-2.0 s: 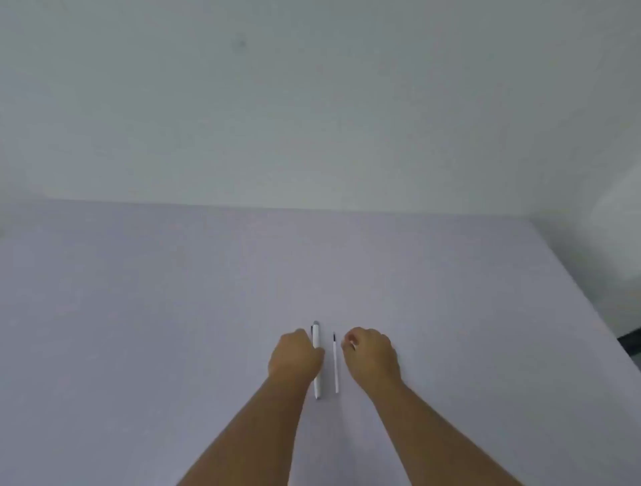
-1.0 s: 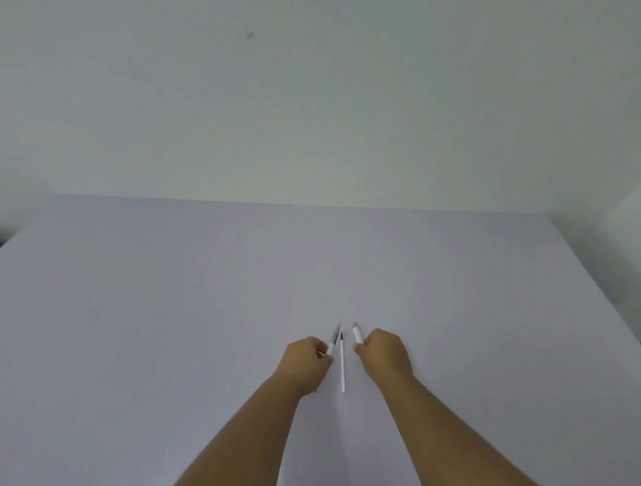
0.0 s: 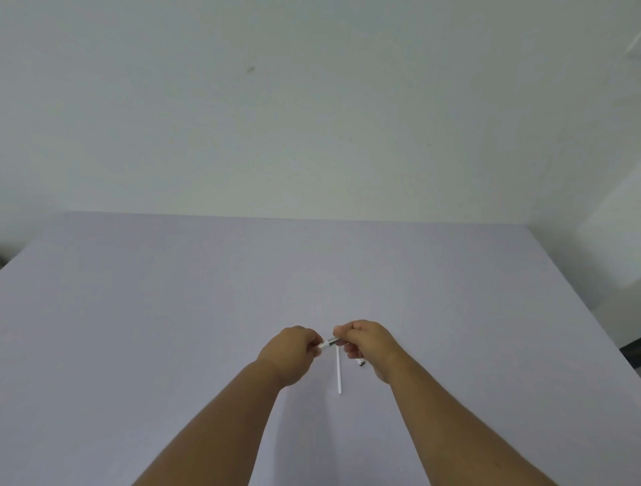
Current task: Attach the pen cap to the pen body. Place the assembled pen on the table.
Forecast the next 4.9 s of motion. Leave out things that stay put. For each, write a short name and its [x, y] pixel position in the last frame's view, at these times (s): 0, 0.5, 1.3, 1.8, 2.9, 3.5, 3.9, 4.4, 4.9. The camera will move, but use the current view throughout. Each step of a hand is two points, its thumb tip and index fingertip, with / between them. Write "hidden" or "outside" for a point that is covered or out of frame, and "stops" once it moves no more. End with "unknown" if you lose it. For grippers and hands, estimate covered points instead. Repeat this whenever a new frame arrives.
silver pen tip section: [335, 341] [337, 342] [339, 335] [337, 335] [368, 336] [360, 347] stops
clear refill with dark ink: hidden hidden hidden hidden [332, 333] [337, 341] [342, 332] [376, 362] hidden
left hand: [316, 341]/[319, 343] [319, 334]/[325, 333] [319, 327]/[324, 325] [319, 327]/[325, 326] [318, 345]/[327, 339] [322, 351]/[332, 344] [332, 342]/[341, 334] [327, 351]/[327, 349] [318, 349]/[317, 347]
right hand: [334, 330]/[334, 339] [339, 341]/[339, 339] [336, 323]/[341, 333] [335, 328]/[338, 333] [366, 340]/[368, 341] [367, 346]/[367, 346] [344, 333]/[344, 335] [373, 343]/[377, 352] [359, 334]/[359, 340]

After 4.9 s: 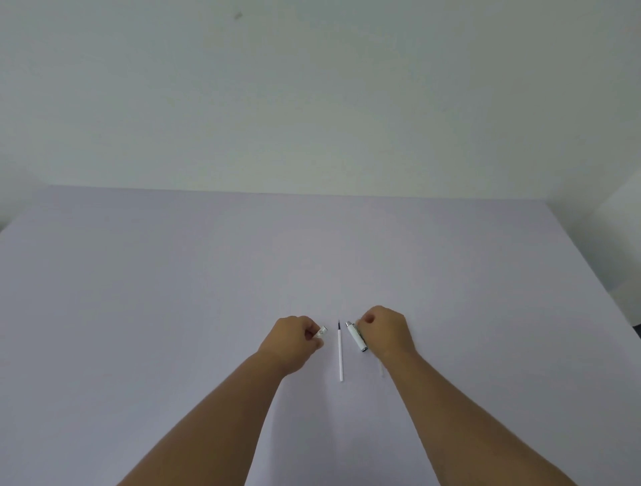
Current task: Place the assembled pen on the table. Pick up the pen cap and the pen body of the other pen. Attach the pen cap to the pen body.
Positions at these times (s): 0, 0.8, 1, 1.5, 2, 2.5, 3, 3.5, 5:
white pen barrel: [319, 333] [322, 340] [328, 335] [336, 334] [321, 334] [325, 330] [328, 329] [332, 325] [340, 324]
white refill with black tip: [340, 353] [348, 312] [344, 320] [346, 321] [331, 319] [335, 318] hidden hidden hidden
silver pen tip section: [364, 334] [364, 334] [364, 334] [364, 334] [361, 315] [357, 293] [342, 313] [348, 310] [355, 311]
left hand: [318, 336]/[317, 332] [322, 344]/[321, 340] [329, 339]/[328, 337] [338, 337]/[336, 334] [323, 337]/[322, 336] [326, 334]/[326, 332] [330, 331]/[329, 330] [333, 328]/[330, 323] [341, 327]/[336, 324]
right hand: [362, 319]/[362, 326] [351, 310]/[347, 313] [346, 320]/[345, 325] [367, 298]/[364, 308] [370, 323]/[373, 333] [359, 291]/[355, 292] [340, 310]/[336, 311] [337, 299]/[349, 316] [343, 296]/[353, 312]

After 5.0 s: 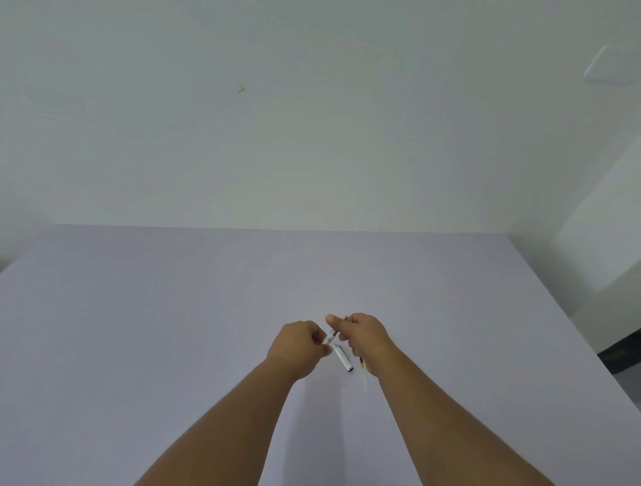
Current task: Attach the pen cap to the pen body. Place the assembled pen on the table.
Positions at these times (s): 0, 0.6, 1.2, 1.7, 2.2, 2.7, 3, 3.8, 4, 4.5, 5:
white pen barrel: [327, 342] [326, 342] [325, 346] [307, 369] [313, 372] [317, 374] [318, 374] [325, 376] stops
white pen cap with clip: [344, 358] [344, 358] [344, 358] [338, 350] [336, 310] [329, 333] [328, 335] [325, 343] stops
silver pen tip section: [339, 329] [337, 330] [335, 330] [315, 335] [323, 337] hidden hidden hidden hidden hidden hidden
clear refill with dark ink: [363, 365] [363, 365] [363, 365] [363, 365] [363, 365] hidden hidden [346, 364] stops
left hand: [327, 345]/[323, 342] [327, 345]/[323, 342] [328, 351]/[323, 347] [316, 361]/[308, 360] [323, 364]/[316, 360] [325, 362]/[320, 362] [326, 363]/[320, 363] [329, 366]/[322, 363] [330, 367]/[322, 364] [330, 367]/[322, 363] [327, 361]/[316, 361]
right hand: [328, 316]/[337, 331] [329, 320]/[333, 327] [328, 323]/[329, 329] [332, 357]/[345, 350] [339, 310]/[334, 311] [330, 332]/[325, 339] [329, 333]/[325, 339] [349, 364]/[350, 365] [346, 365]/[343, 367] [343, 365]/[342, 370] [345, 357]/[346, 361]

